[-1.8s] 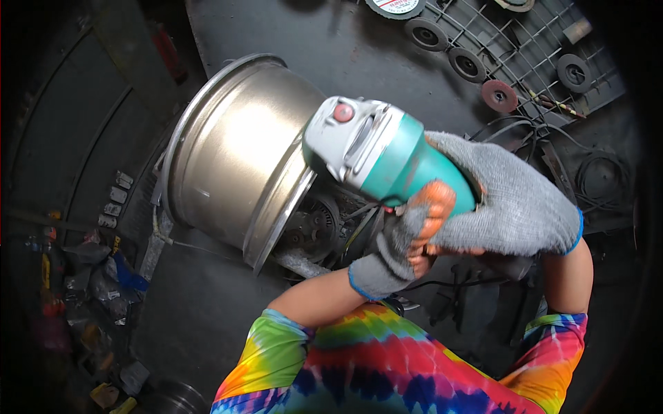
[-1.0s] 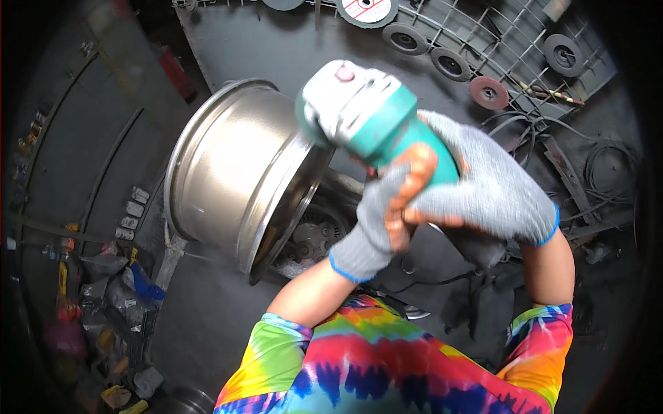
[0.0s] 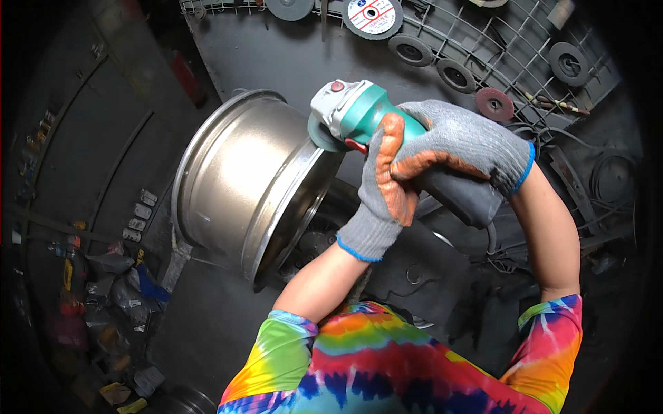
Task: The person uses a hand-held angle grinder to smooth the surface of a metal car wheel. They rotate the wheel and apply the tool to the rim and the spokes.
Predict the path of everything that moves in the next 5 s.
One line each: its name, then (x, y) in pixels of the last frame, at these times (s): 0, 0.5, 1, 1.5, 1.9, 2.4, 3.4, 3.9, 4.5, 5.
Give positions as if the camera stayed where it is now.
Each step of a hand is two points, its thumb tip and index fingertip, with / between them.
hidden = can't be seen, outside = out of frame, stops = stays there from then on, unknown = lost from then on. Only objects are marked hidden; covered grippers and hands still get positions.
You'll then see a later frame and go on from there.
green and silver angle grinder: (392, 126) (355, 243) (382, 172) (390, 195) (340, 266) (390, 182) (335, 266) (368, 207) (357, 222) (387, 144)
left hand: (378, 124)/(405, 115) (364, 293)/(404, 176) (394, 218)/(397, 170) (401, 231)/(409, 177) (347, 337)/(368, 213) (385, 203)/(400, 177) (377, 291)/(401, 204) (375, 228)/(406, 198) (376, 232)/(405, 184) (379, 154)/(400, 126)
right hand: (402, 179)/(389, 141) (380, 287)/(364, 188) (398, 232)/(382, 160) (394, 257)/(394, 167) (367, 303)/(350, 220) (400, 227)/(391, 161) (370, 308)/(363, 225) (378, 274)/(381, 183) (375, 273)/(382, 209) (395, 200)/(393, 146)

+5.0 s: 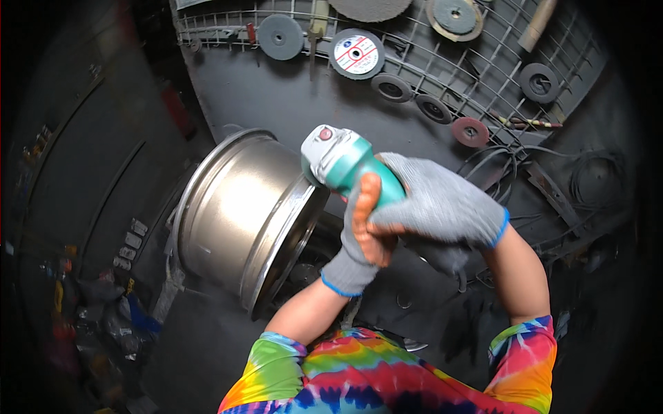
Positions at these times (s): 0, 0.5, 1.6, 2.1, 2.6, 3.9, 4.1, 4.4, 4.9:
green and silver angle grinder: (371, 181) (330, 252) (435, 242) (428, 264) (393, 263) (353, 250) (347, 243) (346, 240) (354, 242)
bronze six-spoke car wheel: (255, 221) (255, 221) (255, 221) (252, 219) (225, 200) (222, 196) (222, 195) (221, 194) (217, 190)
left hand: (365, 191)/(382, 164) (353, 271)/(371, 216) (367, 313)/(354, 287) (230, 241)/(210, 219) (164, 181)/(160, 188) (157, 188)/(151, 167) (157, 189)/(150, 173) (151, 192)/(143, 176) (153, 185)/(141, 174)
right hand: (380, 230)/(377, 183) (362, 293)/(367, 241) (435, 276)/(416, 247) (432, 287)/(408, 256) (398, 281)/(377, 255) (351, 257)/(341, 245) (347, 248)/(334, 240) (359, 237)/(337, 236) (375, 237)/(346, 236)

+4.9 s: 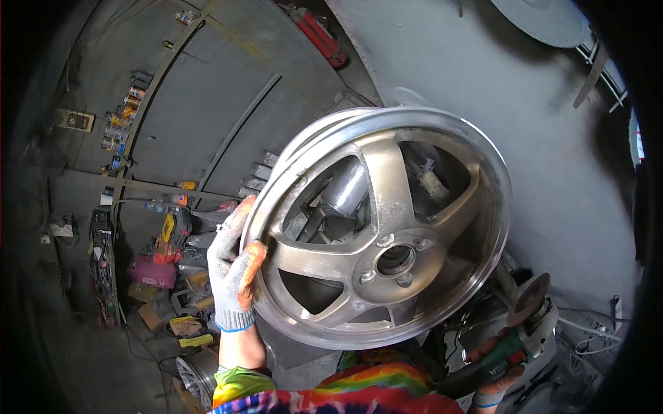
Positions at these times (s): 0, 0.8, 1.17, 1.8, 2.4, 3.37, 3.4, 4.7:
green and silver angle grinder: (503, 352) (500, 359) (497, 373) (521, 390) (521, 400) outside outside outside
bronze six-spoke car wheel: (377, 230) (367, 221) (376, 236) (419, 292) (401, 275) (380, 245) (375, 248) (464, 249)
left hand: (264, 247)/(249, 204) (261, 281)/(257, 221) (291, 331)/(272, 282) (360, 378)/(346, 355) (352, 358)/(336, 353) (280, 240)/(278, 225) (278, 252)/(274, 237) (488, 179)/(486, 169)
right hand: (520, 372)/(503, 329) (510, 378)/(498, 339) (508, 386)/(487, 352) (521, 412)/(513, 370) outside/(504, 395) outside/(473, 409) outside outside

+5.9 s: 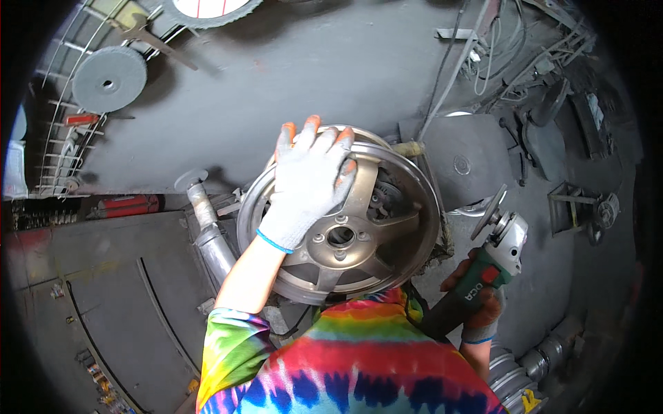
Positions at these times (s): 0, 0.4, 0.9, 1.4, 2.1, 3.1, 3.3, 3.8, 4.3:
green and silver angle grinder: (484, 274) (483, 275) (466, 278) (412, 233) (313, 217) (358, 194) (376, 193) (270, 231) (359, 196)
left hand: (347, 165)/(345, 131) (273, 188)/(262, 160) (282, 267)/(268, 256) (409, 325)/(415, 279) (310, 236)/(362, 217) (346, 191)/(390, 194) (365, 188)/(401, 192) (253, 244)/(286, 210) (344, 194)/(383, 193)
right hand: (488, 293)/(473, 252) (486, 294)/(473, 250) (471, 302)/(458, 256) (401, 280)/(392, 223) (268, 268)/(284, 212) (342, 203)/(347, 192) (359, 202)/(361, 196) (260, 259)/(285, 238) (342, 210)/(348, 193)

